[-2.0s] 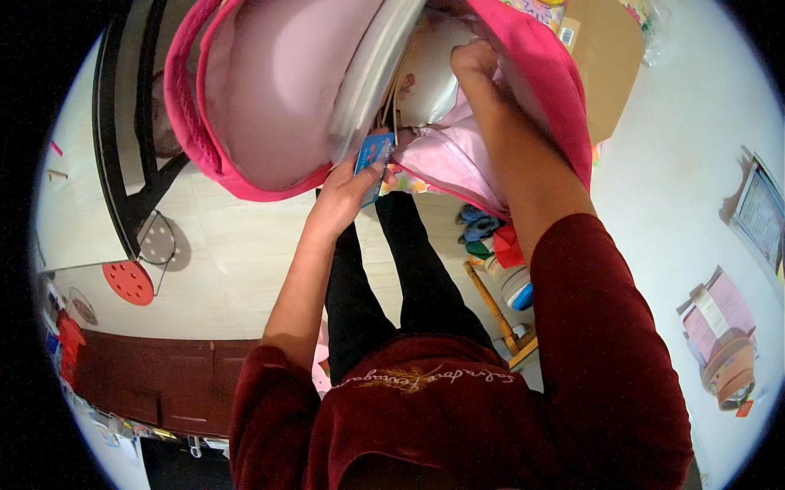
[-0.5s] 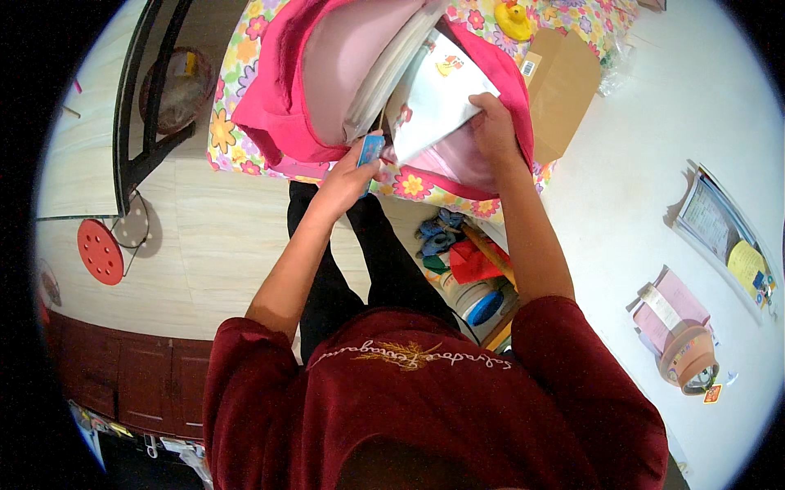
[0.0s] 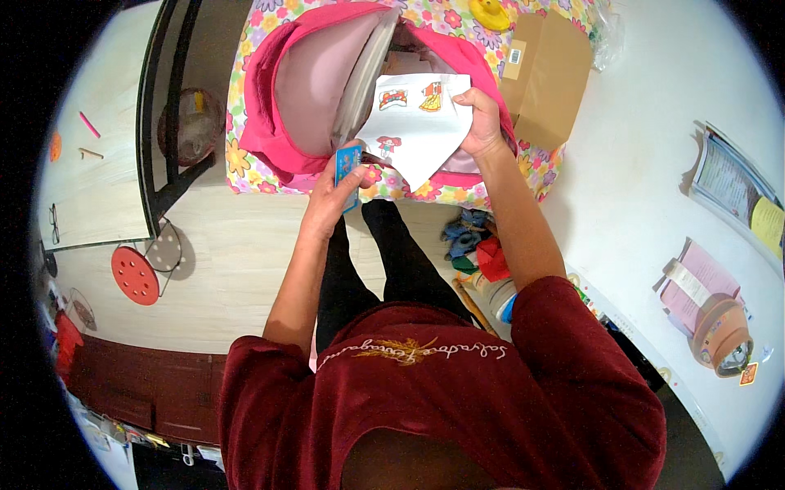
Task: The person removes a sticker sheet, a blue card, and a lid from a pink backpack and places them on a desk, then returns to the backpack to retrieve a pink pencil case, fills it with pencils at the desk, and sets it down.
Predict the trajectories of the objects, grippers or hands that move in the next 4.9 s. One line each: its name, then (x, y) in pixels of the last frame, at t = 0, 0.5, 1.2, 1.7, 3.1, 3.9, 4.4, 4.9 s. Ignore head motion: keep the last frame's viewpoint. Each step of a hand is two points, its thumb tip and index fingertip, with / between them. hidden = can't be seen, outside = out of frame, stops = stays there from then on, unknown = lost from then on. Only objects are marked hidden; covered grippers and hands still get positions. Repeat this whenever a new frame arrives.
white sheet with cartoon stickers: (417, 125) (406, 138) (410, 142) (414, 143) (411, 145) (414, 145) (412, 133) (501, 130)
blue card: (348, 171) (349, 177) (360, 179) (365, 174) (367, 183) (364, 192) (366, 205) (363, 205)
left hand: (361, 167)/(357, 148) (364, 176)/(364, 160) (377, 174)/(380, 177) (382, 169)/(384, 175) (385, 172)/(386, 181) (378, 180)/(381, 185) (376, 194)/(382, 191) (371, 196)/(378, 192)
right hand: (460, 95)/(429, 84) (449, 100)/(435, 86) (421, 111)/(419, 98) (429, 111)/(420, 100) (424, 121)/(418, 104) (426, 113)/(420, 102) (441, 96)/(427, 91) (473, 90)/(456, 104)

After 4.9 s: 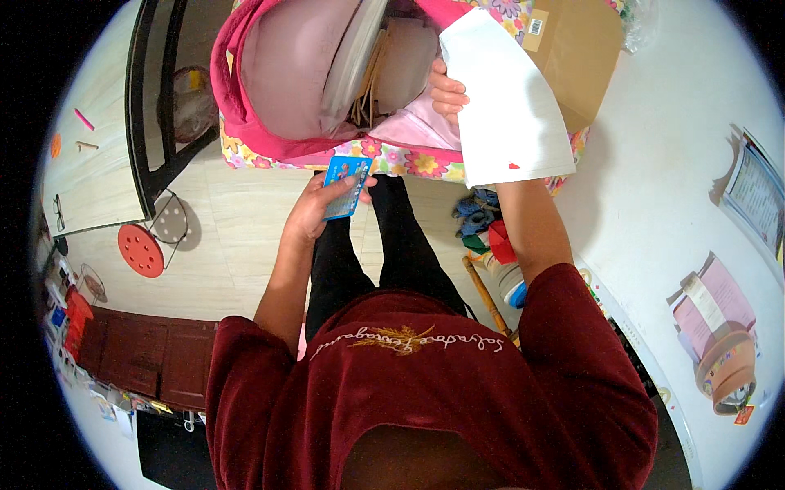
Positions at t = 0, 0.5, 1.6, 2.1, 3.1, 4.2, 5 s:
pink backpack: (362, 73) (362, 73) (354, 65) (360, 65) (370, 62) (525, 104) (549, 102)
white sheet with cartoon stickers: (505, 104) (484, 111) (404, 137) (417, 135) (436, 134) (656, 241) (597, 179)
blue card: (345, 186) (351, 170) (346, 157) (342, 173) (272, 86) (677, 107) (606, 120)
left hand: (352, 177)/(363, 171) (357, 156)/(371, 148) (365, 150)/(371, 147) (350, 165)/(358, 160) (248, 64)/(248, 58) (746, 96)/(712, 36) (630, 106)/(607, 97)
right hand: (472, 56)/(449, 72) (461, 62)/(429, 77) (425, 110)/(426, 97) (460, 112)/(457, 97) (472, 122)/(479, 121) (693, 218)/(674, 194) (617, 194)/(606, 181)

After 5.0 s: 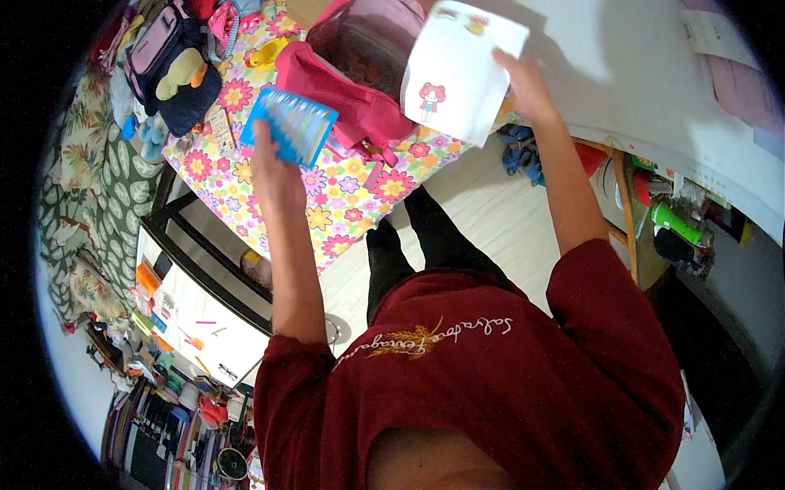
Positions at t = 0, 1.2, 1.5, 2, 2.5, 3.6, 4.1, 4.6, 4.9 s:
white sheet with cartoon stickers: (460, 71) (380, 239) (342, 255) (329, 294) (300, 355) (274, 350) (274, 342) (266, 323) (265, 311)
blue card: (290, 126) (363, 257) (331, 276) (324, 315) (302, 367) (279, 360) (272, 349) (265, 336) (269, 329)
round white and silver lid-like badge: hidden hidden (431, 160) (280, 265) (257, 345) (233, 346) (257, 331) (272, 319) (271, 308)
left hand: (258, 123)/(277, 113) (346, 252)/(359, 247) (314, 277)/(324, 266) (310, 320)/(314, 308) (292, 369)/(297, 360) (272, 363)/(277, 354) (261, 348)/(270, 341) (255, 333)/(265, 328) (259, 327)/(267, 321)
right hand: (491, 54)/(481, 54) (422, 106)/(424, 89) (423, 162)/(427, 153) (282, 263)/(276, 253) (257, 345)/(254, 337) (231, 347)/(233, 342) (256, 334)/(251, 324) (267, 317)/(270, 314) (266, 308)/(270, 303)

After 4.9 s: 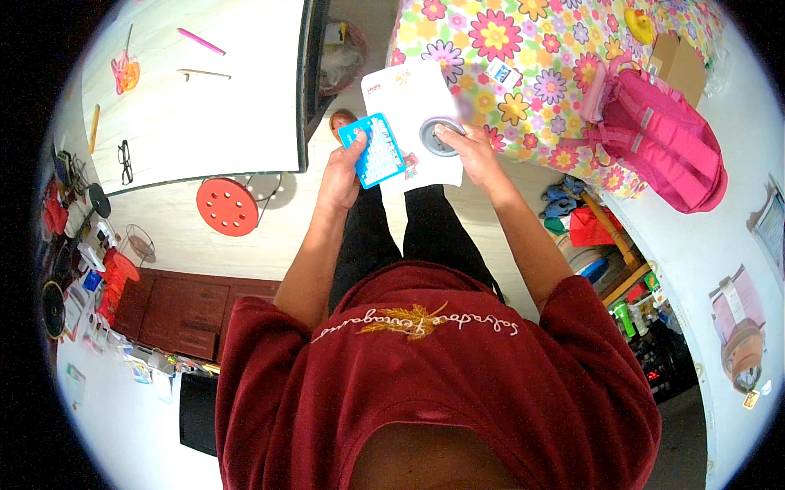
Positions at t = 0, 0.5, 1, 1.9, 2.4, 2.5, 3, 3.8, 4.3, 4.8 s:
white sheet with cartoon stickers: (412, 125) (425, 121) (423, 153) (363, 162) (369, 171) (371, 169) (361, 140) (348, 49) hidden hidden
blue card: (372, 149) (380, 133) (369, 143) (334, 129) (334, 132) (337, 137) (317, 117) (252, 163) (253, 172) (285, 144)
round white and silver lid-like badge: (443, 136) (455, 136) (465, 146) (373, 175) (386, 153) (388, 150) (378, 100) (275, 151) (278, 157) (283, 166)
left hand: (360, 132)/(376, 135) (374, 120)/(381, 126) (353, 125)/(369, 119) (312, 128)/(329, 118) (316, 133)/(334, 125) (325, 137)/(345, 132) (307, 131)/(332, 112) (239, 174)/(243, 156) (242, 182)/(242, 167) (285, 153)/(292, 149)
right hand: (438, 129)/(431, 125) (462, 124)/(445, 119) (470, 121)/(449, 117) (374, 141)/(363, 136) (391, 129)/(364, 121) (393, 127)/(365, 119) (389, 94)/(383, 91) (345, 53)/(351, 46) (340, 61)/(341, 53) (348, 106)/(346, 106)

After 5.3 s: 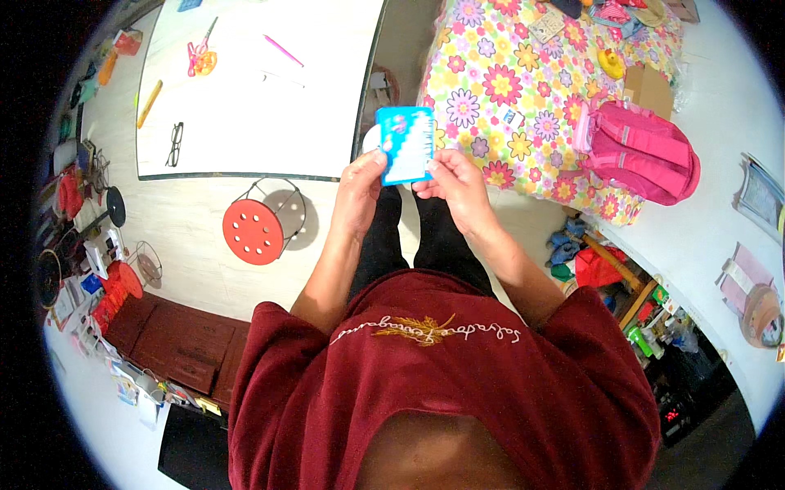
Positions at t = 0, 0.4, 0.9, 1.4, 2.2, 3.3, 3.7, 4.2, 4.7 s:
blue card: (406, 145) (445, 138) (339, 197) (355, 140) (300, 123) (300, 123) hidden hidden hidden
round white and silver lid-like badge: (374, 142) (354, 173) (324, 218) (308, 252) (333, 208) (563, 340) (574, 335) (587, 337) (605, 338)
left hand: (380, 156)/(395, 150) (358, 201)/(351, 152) (302, 210)/(315, 184) (299, 246)/(299, 236) (329, 218)/(328, 190) (564, 343)/(567, 334) (578, 330)/(577, 324) (590, 334)/(593, 329) (607, 338)/(609, 333)
right hand: (435, 160)/(429, 160) (463, 162)/(461, 159) (397, 189)/(390, 183) (375, 150)/(375, 148) (353, 210)/(352, 191) (567, 342)/(563, 335) (580, 339)/(584, 331) (589, 341)/(592, 336) (605, 343)/(607, 334)

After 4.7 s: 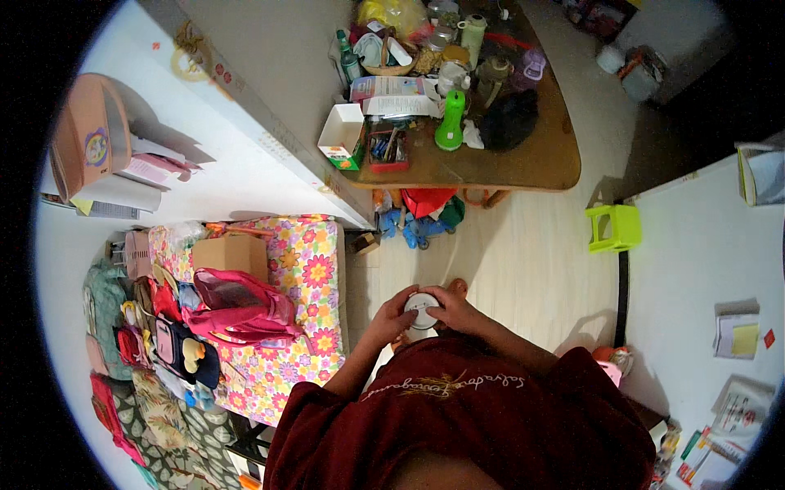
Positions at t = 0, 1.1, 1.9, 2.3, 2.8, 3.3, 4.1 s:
round white and silver lid-like badge: (422, 310) (452, 33) hidden hidden hidden hidden hidden
left hand: (415, 315)/(418, 291) (404, 74)/(410, 52) (390, 54)/(397, 46) (388, 65)/(394, 48) (385, 59)/(389, 46) stops
right hand: (428, 311)/(421, 295) (457, 30)/(458, 23) (417, 37)/(411, 32) (405, 48)/(405, 49) (407, 41)/(406, 45) (396, 49)/(401, 53) (398, 55)/(401, 55)

